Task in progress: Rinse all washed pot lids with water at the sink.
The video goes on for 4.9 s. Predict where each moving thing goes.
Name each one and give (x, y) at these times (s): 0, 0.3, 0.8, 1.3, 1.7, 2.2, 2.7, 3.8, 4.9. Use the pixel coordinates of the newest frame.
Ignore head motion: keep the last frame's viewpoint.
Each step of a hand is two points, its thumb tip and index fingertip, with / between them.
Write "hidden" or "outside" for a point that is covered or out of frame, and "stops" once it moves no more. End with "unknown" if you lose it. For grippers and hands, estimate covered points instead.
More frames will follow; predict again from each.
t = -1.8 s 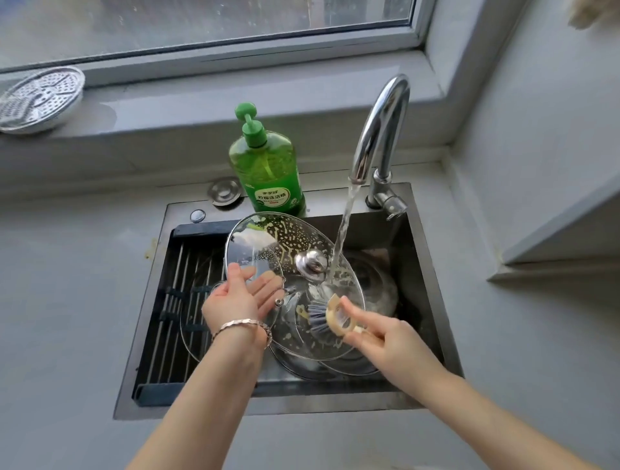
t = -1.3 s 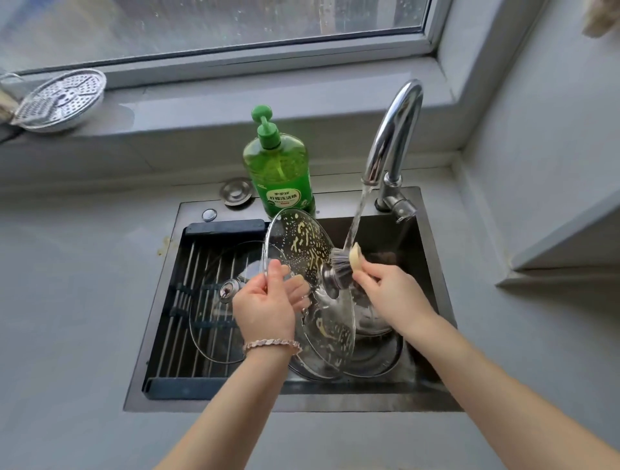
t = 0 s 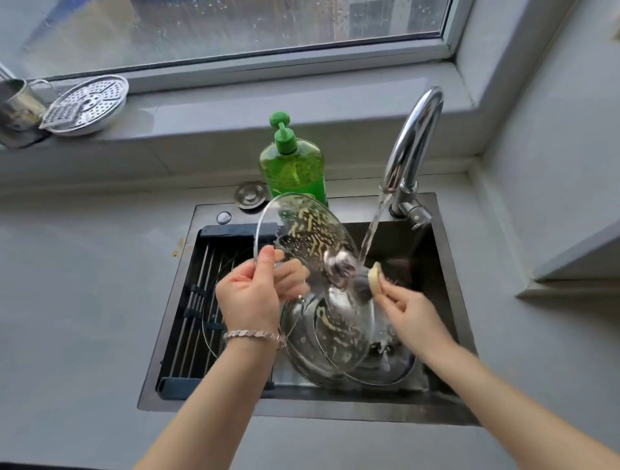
large glass lid with steel knob: (316, 284) (326, 296) (411, 329) (415, 307) (379, 317) (351, 307) (360, 315) (344, 291) (311, 284)
wooden-handled dish brush: (378, 287) (410, 284) (473, 292) (533, 276) (495, 303) (384, 286) (350, 272) (325, 248) (368, 312)
left hand: (273, 248)/(287, 256) (304, 251)/(316, 270) (437, 289)/(427, 304) (354, 298)/(339, 321) (295, 295)/(329, 307) (281, 283)/(309, 298) (294, 282)/(313, 298) (276, 251)/(306, 276) (246, 254)/(273, 274)
right hand: (375, 293)/(374, 270) (392, 288)/(400, 294) (412, 284)/(436, 285) (480, 262)/(470, 253) (458, 293)/(457, 282) (391, 287)/(372, 261) (356, 276)/(342, 249) (329, 255)/(320, 222) (365, 313)/(355, 283)

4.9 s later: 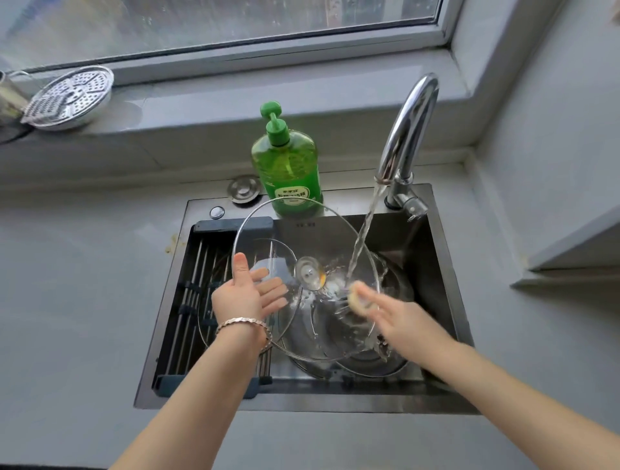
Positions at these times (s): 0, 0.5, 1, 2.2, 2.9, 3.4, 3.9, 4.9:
large glass lid with steel knob: (307, 278) (350, 301) (355, 278) (394, 292) (366, 278) (375, 277) (323, 293) (239, 295)
wooden-handled dish brush: (364, 305) (449, 308) (459, 287) (491, 284) (456, 258) (473, 280) (394, 327) (276, 282)
left hand: (239, 249)/(268, 269) (261, 290)/(295, 306) (281, 266)/(296, 269) (385, 295)/(362, 294) (341, 294)/(332, 271) (299, 266)/(275, 251) (253, 246)/(265, 256) (183, 305)/(180, 304)
right hand: (361, 307)/(351, 276) (407, 277)/(407, 281) (416, 262)/(424, 266) (452, 259)/(483, 258) (417, 231)/(451, 229) (444, 248)/(474, 245) (386, 295)/(390, 298) (261, 270)/(259, 275)

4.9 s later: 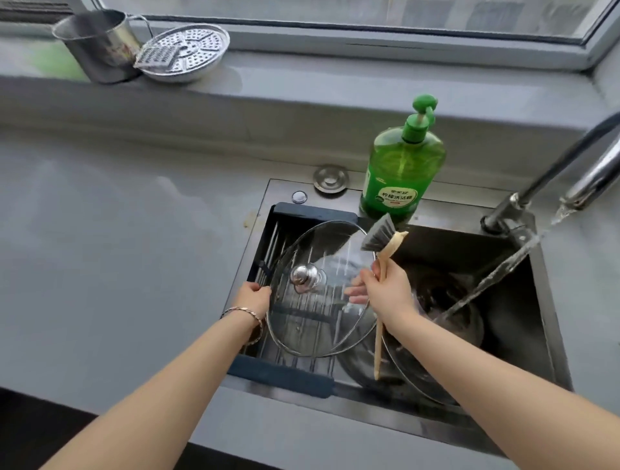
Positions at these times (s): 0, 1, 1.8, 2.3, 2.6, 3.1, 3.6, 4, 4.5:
large glass lid with steel knob: (322, 288) (347, 299) stops
wooden-handled dish brush: (383, 286) (487, 337) (536, 360) (540, 363) (557, 371) (613, 357) (516, 299) (519, 281) (522, 241)
steel lid with dark knob: (444, 310) (444, 310) (437, 314) (440, 307) (453, 307) (465, 309) (441, 311) (450, 315) (450, 323)
left hand: (268, 287)/(260, 284) (414, 341)/(427, 339) (443, 315)/(427, 328) (450, 299)/(421, 308) (481, 307)/(458, 300) (479, 318)/(472, 293) (476, 275)/(461, 282) (477, 297)/(475, 288) (496, 314)/(479, 297)
right hand: (364, 269)/(366, 274) (493, 353)/(479, 358) (533, 374)/(521, 369) (531, 373)/(523, 373) (545, 376)/(546, 376) (574, 354)/(578, 357) (511, 302)/(513, 261) (520, 282)/(513, 246) (513, 240)/(504, 221)

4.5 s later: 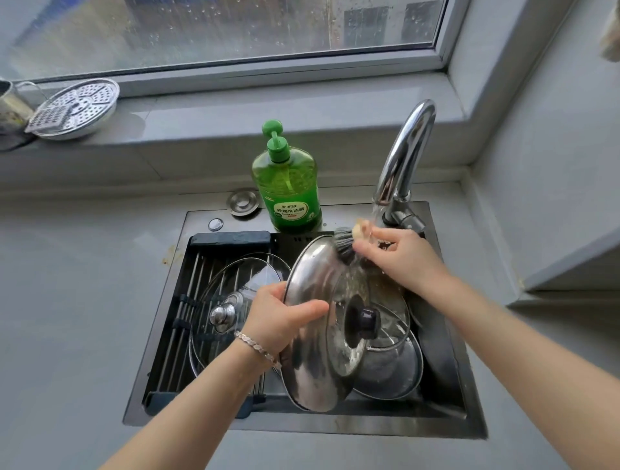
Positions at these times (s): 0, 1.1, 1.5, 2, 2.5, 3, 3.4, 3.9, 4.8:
wooden-handled dish brush: (366, 236) (367, 299) (373, 323) (370, 273) (482, 340) (510, 354) (459, 295) (384, 288) (322, 267)
steel lid with dark knob: (327, 322) (305, 282) (296, 276) (308, 295) (389, 320) (408, 333) (365, 321) (348, 302) (355, 300)
left hand: (330, 310)/(324, 296) (291, 258)/(280, 259) (286, 261)/(273, 259) (305, 279)/(297, 277) (421, 350)/(402, 354) (368, 324)/(343, 312) (314, 367)/(323, 330) (321, 350)/(310, 300) (320, 349)/(313, 290)
right hand: (352, 239)/(355, 220) (356, 306)/(362, 272) (352, 329)/(357, 291) (360, 277)/(367, 249) (422, 271)/(435, 301) (485, 342)/(495, 330) (437, 303)/(459, 286) (386, 285)/(367, 279) (329, 273)/(305, 255)

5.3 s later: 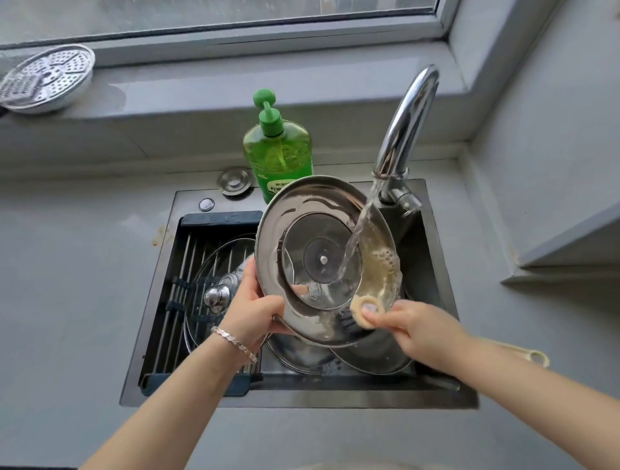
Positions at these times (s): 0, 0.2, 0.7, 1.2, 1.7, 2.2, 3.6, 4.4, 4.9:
wooden-handled dish brush: (378, 314) (373, 308) (395, 303) (401, 381) (467, 249) (430, 300) (361, 311) (312, 252) (321, 282)
steel lid with dark knob: (327, 261) (320, 259) (326, 302) (327, 291) (373, 282) (331, 283) (275, 263) (232, 265) (229, 275)
left hand: (292, 312)/(285, 253) (283, 307)/(279, 251) (304, 264)/(286, 215) (290, 249)/(289, 241) (315, 331)/(312, 298) (297, 287)/(290, 277) (301, 251)/(274, 231) (212, 225)/(205, 250) (217, 246)/(207, 250)
right hand: (379, 319)/(352, 305) (374, 312)/(347, 300) (385, 298)/(387, 291) (354, 331)/(349, 336) (440, 241)/(445, 212) (381, 291)/(402, 296) (346, 271)/(336, 278) (271, 253)/(274, 266) (310, 290)/(304, 296)

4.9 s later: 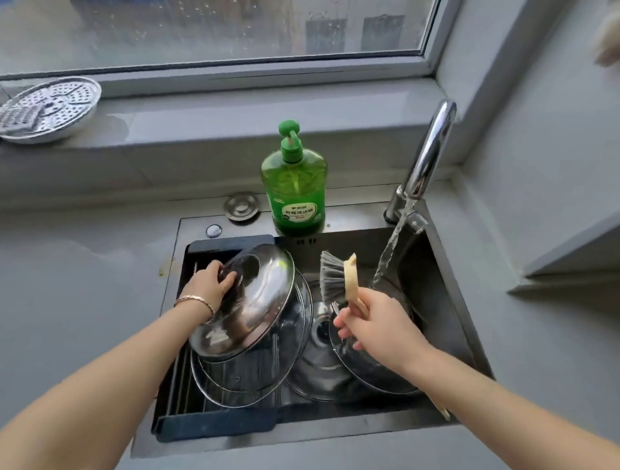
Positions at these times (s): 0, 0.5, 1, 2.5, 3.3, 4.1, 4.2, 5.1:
wooden-handled dish brush: (357, 301) (418, 329) (456, 349) (393, 289) (412, 268) (444, 297) (440, 296) (396, 253)
glass lid with black knob: (370, 308) (370, 308) (368, 307) (356, 298) (360, 297) (392, 323) (392, 332) (358, 302)
left hand: (232, 272)/(221, 277) (277, 286)/(270, 265) (365, 333)/(368, 336) (349, 335)/(330, 271) (349, 331)/(328, 271) (375, 308)/(341, 296) (408, 332)/(392, 333) (346, 260)/(365, 278)
right hand: (347, 310)/(341, 316) (408, 342)/(404, 348) (446, 361)/(450, 363) (401, 293)/(379, 265) (421, 272)/(402, 246) (428, 313)/(427, 299) (422, 310)/(420, 297) (394, 260)/(390, 226)

